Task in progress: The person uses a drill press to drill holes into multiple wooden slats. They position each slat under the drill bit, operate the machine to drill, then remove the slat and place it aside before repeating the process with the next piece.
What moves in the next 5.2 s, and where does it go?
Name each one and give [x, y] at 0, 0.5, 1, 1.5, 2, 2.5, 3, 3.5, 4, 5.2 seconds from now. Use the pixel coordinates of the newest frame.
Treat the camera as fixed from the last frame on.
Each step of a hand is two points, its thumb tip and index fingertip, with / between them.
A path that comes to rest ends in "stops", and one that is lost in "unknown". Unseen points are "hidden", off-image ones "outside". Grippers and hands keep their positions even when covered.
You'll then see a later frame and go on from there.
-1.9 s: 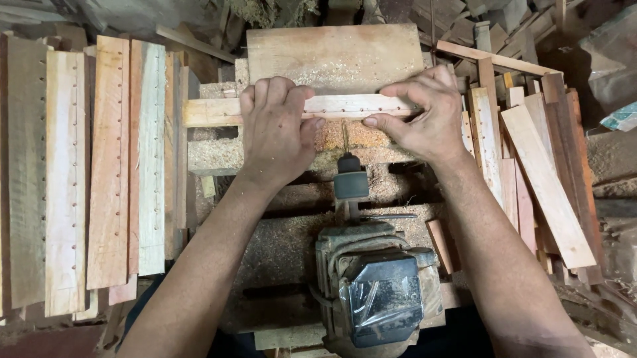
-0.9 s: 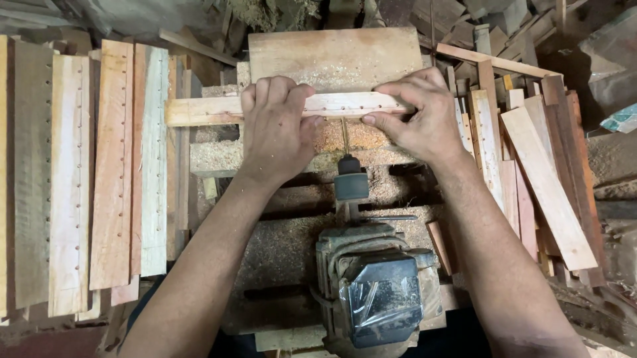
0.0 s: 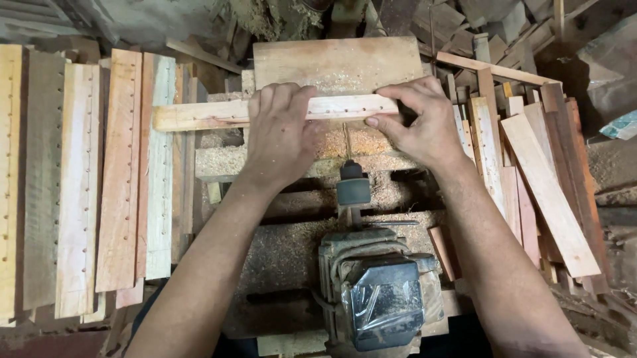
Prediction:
tan wooden slat: [276, 111] [275, 115] [274, 123] [257, 113] [256, 118] [256, 122] [240, 114] [239, 117] [237, 120] [252, 113]
left hand: [317, 124]/[315, 99] [320, 127]/[315, 109] [322, 134]/[314, 112] [325, 125]/[319, 105] [324, 124]/[317, 107] [324, 129]/[318, 114] [320, 123]/[318, 101] [324, 126]/[317, 107] [323, 126]/[317, 110] [329, 116]/[319, 94]
right hand: [372, 121]/[380, 95] [372, 124]/[383, 99] [370, 126]/[380, 103] [368, 124]/[372, 100] [368, 123]/[374, 101] [370, 130]/[374, 108] [360, 121]/[360, 98] [360, 121]/[359, 99] [358, 122]/[357, 100] [365, 114]/[366, 89]

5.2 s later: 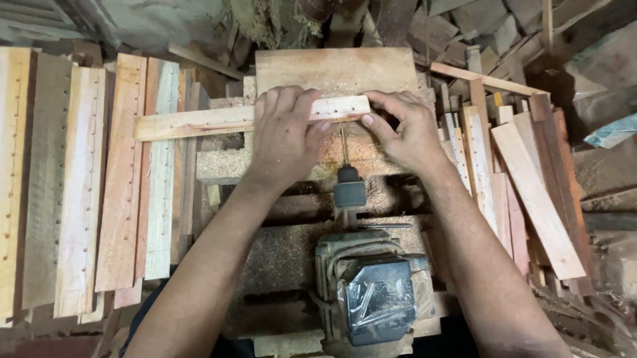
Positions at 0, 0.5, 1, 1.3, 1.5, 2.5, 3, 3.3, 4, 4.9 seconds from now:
tan wooden slat: [253, 117] [351, 76] [512, 195] [497, 172] stops
pale greenish-white wooden slat: [161, 170] [161, 170] [161, 170] [161, 170] [161, 170] [160, 145] [312, 121] [388, 111] [402, 117] [405, 123]
left hand: [328, 121]/[319, 100] [420, 130]/[446, 99] [494, 229]/[504, 195] [499, 183]/[494, 166] [393, 156]/[389, 139] [168, 216]/[143, 219] [244, 157]/[236, 134] [313, 126]/[318, 104] [329, 133]/[323, 113] [329, 138]/[325, 118]
right hand: [362, 120]/[363, 96] [430, 149]/[442, 103] [502, 228]/[503, 226] [492, 197]/[508, 176] [420, 168]/[432, 140] [159, 214]/[124, 173] [290, 149]/[276, 116] [375, 127]/[372, 101] [368, 130]/[374, 108] [365, 138]/[374, 111]

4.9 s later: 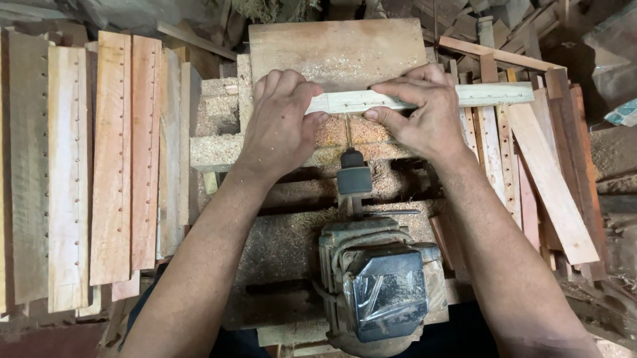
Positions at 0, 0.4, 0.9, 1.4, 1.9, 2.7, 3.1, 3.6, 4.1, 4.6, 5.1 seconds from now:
pale greenish-white wooden slat: [410, 98] [391, 93] [392, 92] [391, 95] [393, 98] [378, 94] [376, 96] [377, 102] [384, 105] stops
left hand: [327, 116]/[323, 93] [304, 107]/[307, 91] [312, 107]/[313, 92] [313, 112]/[312, 96] [316, 116]/[312, 98] [317, 109]/[312, 93] [319, 109]/[312, 95] [319, 116]/[311, 102] [323, 122]/[318, 101] outside outside
right hand: [367, 115]/[377, 85] [376, 104]/[385, 80] [376, 102]/[385, 84] [374, 105]/[386, 86] [374, 110]/[386, 91] [369, 105]/[383, 85] [370, 108]/[383, 90] [371, 111]/[385, 93] [375, 122]/[386, 90] outside outside

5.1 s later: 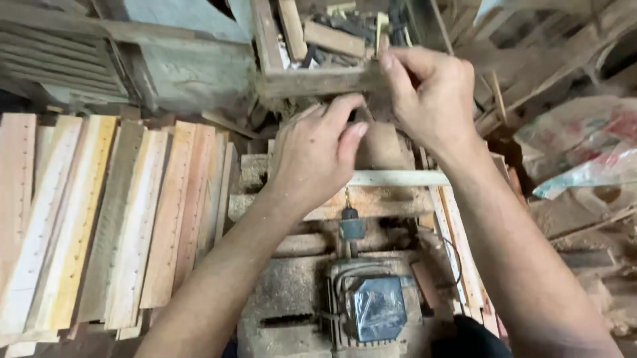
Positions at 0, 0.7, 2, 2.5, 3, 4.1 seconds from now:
pale greenish-white wooden slat: [370, 178] [373, 177] [365, 168] [365, 168] [358, 168] [359, 173]
left hand: [359, 125]/[361, 107] [334, 182]/[332, 173] [378, 80]/[374, 6] [380, 129]/[380, 90] [327, 182]/[324, 162] [330, 184]/[326, 172]
right hand: [385, 54]/[379, 61] [339, 229]/[357, 235] outside [388, 65]/[398, 32] [371, 182]/[374, 159] [365, 183]/[375, 168]

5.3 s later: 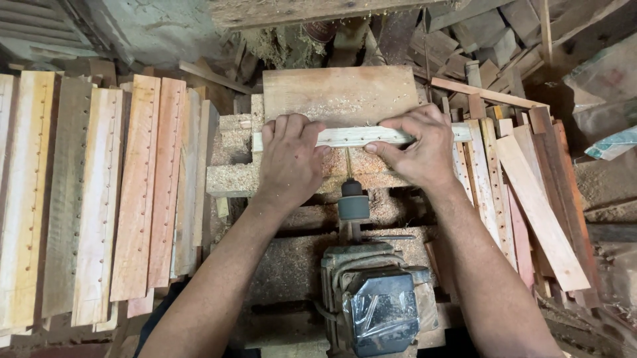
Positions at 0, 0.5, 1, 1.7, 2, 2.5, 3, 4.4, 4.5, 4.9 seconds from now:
pale greenish-white wooden slat: [361, 136] [362, 139] [347, 131] [345, 136] [345, 136] [344, 136] [344, 134] [330, 139] [330, 142] [316, 131]

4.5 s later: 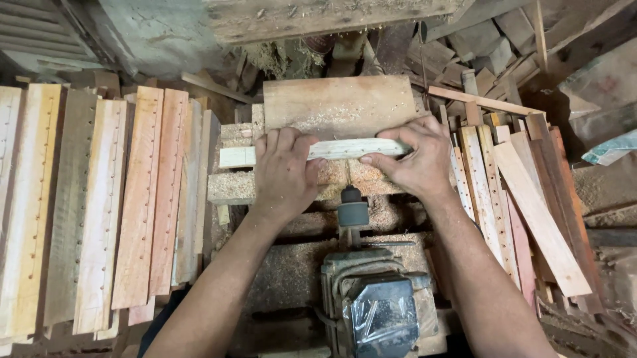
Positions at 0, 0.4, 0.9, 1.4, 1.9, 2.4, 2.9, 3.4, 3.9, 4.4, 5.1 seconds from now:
pale greenish-white wooden slat: [329, 150] [316, 140] [313, 144] [313, 146] [310, 144] [298, 143] [296, 145] [296, 147] [295, 150] [279, 144] [276, 147]

